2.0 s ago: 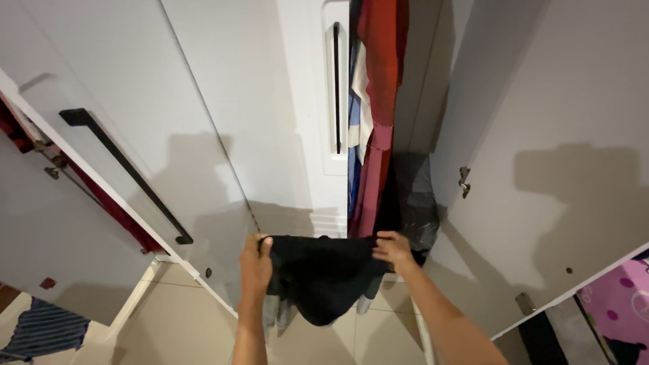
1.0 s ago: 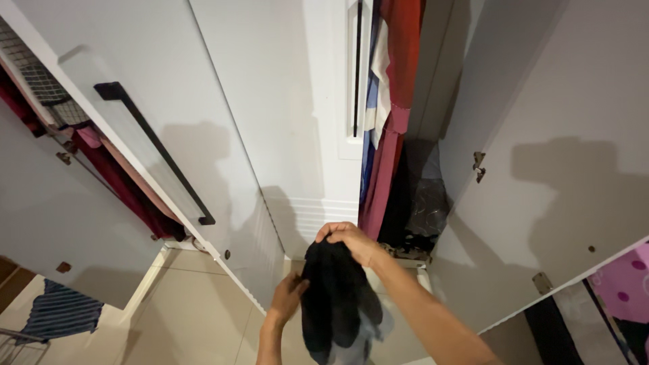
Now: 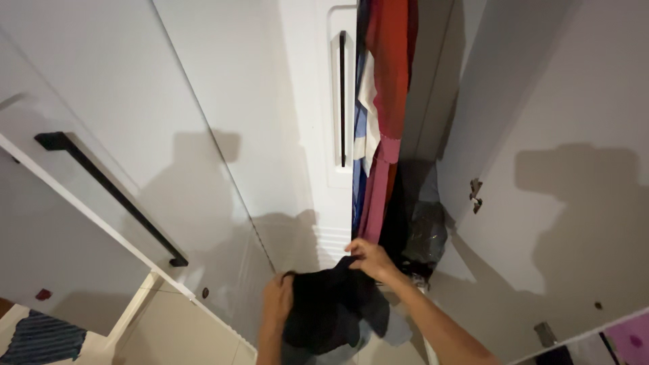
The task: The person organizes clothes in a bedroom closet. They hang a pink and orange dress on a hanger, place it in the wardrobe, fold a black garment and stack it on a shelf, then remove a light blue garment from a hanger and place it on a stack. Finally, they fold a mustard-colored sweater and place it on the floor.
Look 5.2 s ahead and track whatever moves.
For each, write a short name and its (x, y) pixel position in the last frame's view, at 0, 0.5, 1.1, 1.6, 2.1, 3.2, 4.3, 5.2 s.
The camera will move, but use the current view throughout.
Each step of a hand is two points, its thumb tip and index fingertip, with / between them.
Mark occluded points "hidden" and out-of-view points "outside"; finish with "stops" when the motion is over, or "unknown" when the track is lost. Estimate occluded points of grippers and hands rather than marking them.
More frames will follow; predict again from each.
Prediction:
black and gray garment: (330, 309) (329, 272) (340, 230) (341, 241) (336, 244) (323, 264) (302, 254) (310, 249)
white wardrobe door with black handle: (284, 142) (284, 142) (248, 111) (232, 121) (240, 115) (146, 147) (143, 138) (143, 138)
left hand: (289, 275)/(291, 274) (317, 220)/(316, 219) (322, 146)/(311, 134) (298, 165)/(295, 163) (271, 191)/(275, 194) (162, 218)/(109, 234) (258, 219)/(248, 217) (283, 220)/(278, 221)
right hand: (351, 265)/(347, 251) (332, 241)/(326, 218) (337, 182)/(339, 179) (331, 196)/(337, 191) (334, 207)/(340, 201) (316, 225)/(321, 212) (334, 193)/(331, 192) (304, 206)/(309, 208)

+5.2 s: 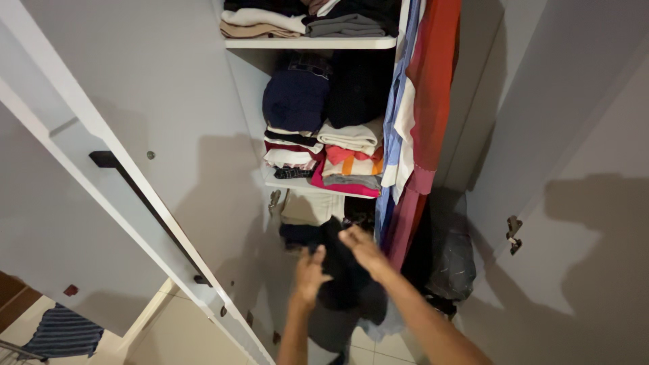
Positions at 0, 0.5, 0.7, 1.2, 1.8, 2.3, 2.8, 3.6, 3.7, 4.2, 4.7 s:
black and gray garment: (343, 284) (340, 295) (339, 300) (329, 319) (341, 307) (345, 293) (354, 341) (350, 306) (349, 309) (347, 307) (325, 294)
left hand: (319, 248)/(312, 248) (333, 266)/(310, 240) (333, 262)/(332, 266) (311, 284)/(311, 288) (327, 293)/(299, 258) (343, 307)/(322, 290) (348, 308)/(342, 304) (311, 303)/(329, 304) (309, 301)/(318, 298) (312, 304)/(332, 300) (308, 293)/(326, 286)
right hand: (342, 236)/(346, 238) (344, 254)/(334, 244) (345, 260)/(339, 237) (347, 277)/(342, 259) (335, 269)/(336, 253) (345, 239)/(355, 222) (351, 328)/(348, 311) (363, 288)/(354, 297) (362, 289)/(359, 294) (364, 281)/(359, 291) (373, 290)/(348, 305)

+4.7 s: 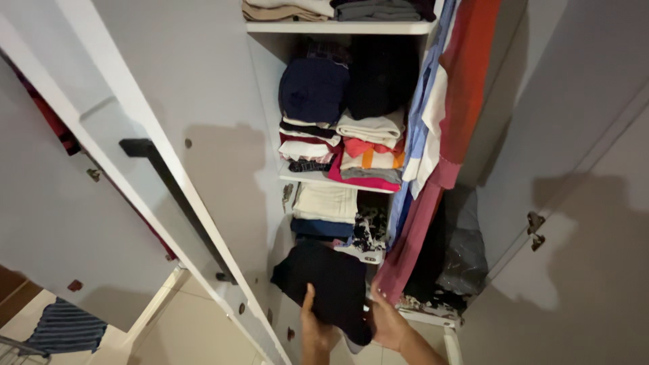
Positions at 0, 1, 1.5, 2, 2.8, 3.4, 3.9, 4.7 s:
black and gray garment: (327, 286) (326, 182) (316, 167) (302, 151) (329, 94) (338, 94) (341, 87) (352, 83)
left hand: (310, 285)/(327, 278) (312, 190)/(314, 189) (306, 172)/(301, 171) (290, 156)/(276, 153) (313, 95)/(310, 85) (327, 77)/(319, 64) (340, 87)/(329, 69) (339, 144)/(323, 122)
right hand: (376, 282)/(349, 297) (350, 188)/(350, 177) (352, 102)/(347, 71) (353, 120)/(350, 91) (351, 81)/(367, 69) (353, 78)/(351, 63) (347, 68)/(352, 51) (352, 134)/(353, 120)

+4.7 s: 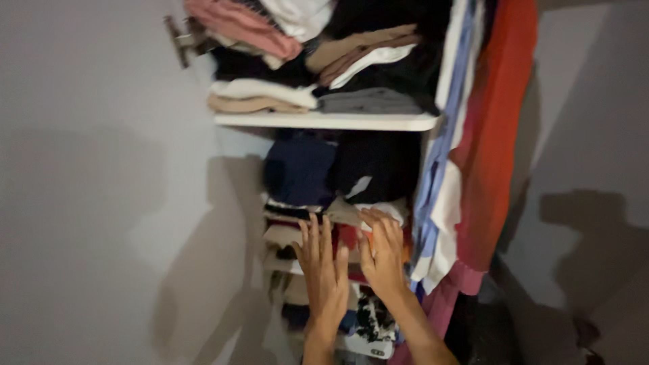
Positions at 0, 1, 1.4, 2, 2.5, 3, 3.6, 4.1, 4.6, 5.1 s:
left hand: (345, 244)/(324, 215) outside outside outside outside outside (107, 330)/(100, 308) (187, 291)/(182, 270) (209, 273)/(205, 250) (225, 264)/(222, 242)
right hand: (361, 231)/(361, 213) outside outside outside outside outside (141, 325)/(142, 322) (212, 291)/(209, 289) (229, 275)/(227, 271) (263, 265)/(267, 253)

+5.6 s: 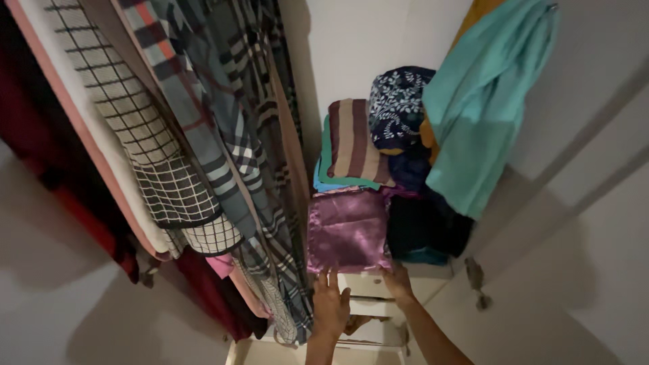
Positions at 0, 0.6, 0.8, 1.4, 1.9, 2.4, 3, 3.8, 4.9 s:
mauve satin cloth: (348, 230) (346, 233) (347, 257) (340, 274) (330, 275) (333, 242) (336, 221) (340, 208) (340, 208)
folded black cloth: (420, 226) (420, 226) (420, 226) (420, 226) (420, 226) (420, 226) (420, 226) (420, 226) (369, 226)
left hand: (347, 292)/(334, 263) (342, 288)/(330, 276) (333, 294)/(325, 290) (325, 302)/(316, 293) (315, 297)/(304, 287) (320, 271)/(314, 261) (318, 255)/(320, 230) (384, 236)/(373, 210) unknown
right hand: (377, 265)/(381, 254) (367, 269)/(366, 266) (368, 294)/(364, 290) (366, 285)/(365, 280) (360, 290)/(365, 279) (363, 264)/(369, 258) (362, 244)/(366, 225) (389, 228)/(398, 201) (358, 250)/(368, 221)

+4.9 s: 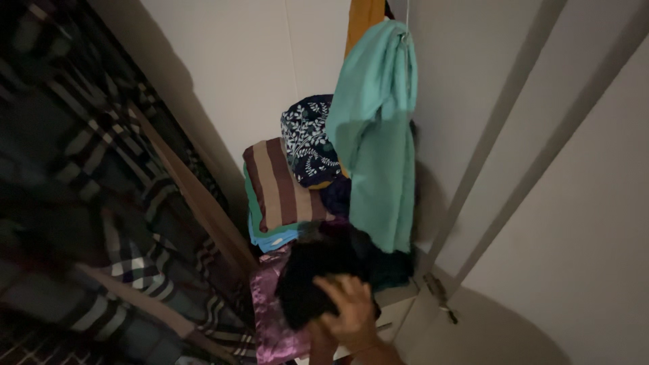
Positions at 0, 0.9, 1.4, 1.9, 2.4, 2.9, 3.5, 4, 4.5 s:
folded black cloth: (322, 282) outside outside (296, 357) (297, 302) (293, 309) (304, 351) stops
right hand: (318, 315)/(319, 278) outside/(364, 342) (311, 341)/(338, 309) (337, 314)/(355, 282) (338, 268)/(356, 242) (321, 269)/(335, 246) (313, 255)/(326, 227) (348, 184)/(358, 146) outside

